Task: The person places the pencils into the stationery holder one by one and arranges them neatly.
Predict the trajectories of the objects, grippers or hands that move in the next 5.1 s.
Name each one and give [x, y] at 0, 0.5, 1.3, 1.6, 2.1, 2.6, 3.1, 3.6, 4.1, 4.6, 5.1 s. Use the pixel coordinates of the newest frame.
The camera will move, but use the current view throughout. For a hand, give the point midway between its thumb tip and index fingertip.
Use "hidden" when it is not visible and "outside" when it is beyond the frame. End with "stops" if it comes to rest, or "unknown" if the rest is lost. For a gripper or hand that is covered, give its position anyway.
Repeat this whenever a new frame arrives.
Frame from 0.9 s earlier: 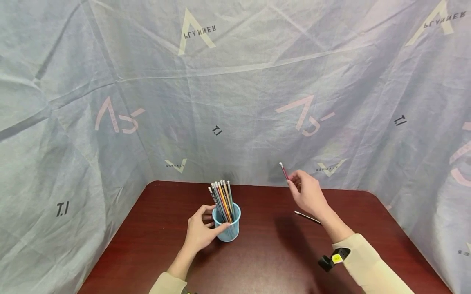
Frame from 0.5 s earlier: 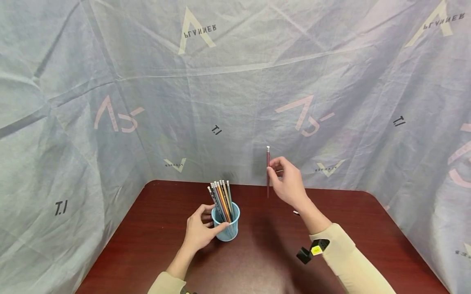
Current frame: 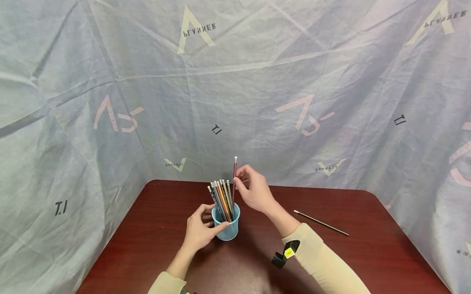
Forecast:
red pencil with white eraser: [234, 181] [226, 202] [224, 205] hidden hidden hidden hidden hidden hidden hidden hidden
black pencil with white eraser: [322, 223] [322, 223] [322, 223] [322, 223] [322, 223] [322, 223] [322, 223] [318, 222] [318, 223] [316, 221] [295, 206]
right hand: [237, 178] [228, 197] [229, 201] [240, 194] [272, 187] [299, 194] [315, 212] [314, 222] [317, 222] [315, 220] [295, 204]

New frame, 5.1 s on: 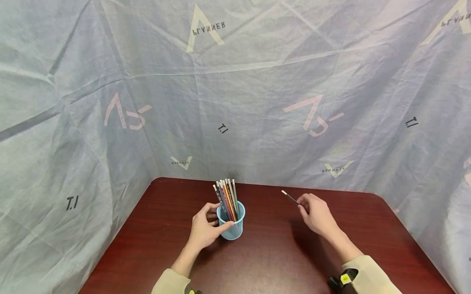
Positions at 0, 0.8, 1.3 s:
black pencil with white eraser: [302, 207] [264, 181] [239, 193]
right hand: [302, 205] [265, 178] [240, 189]

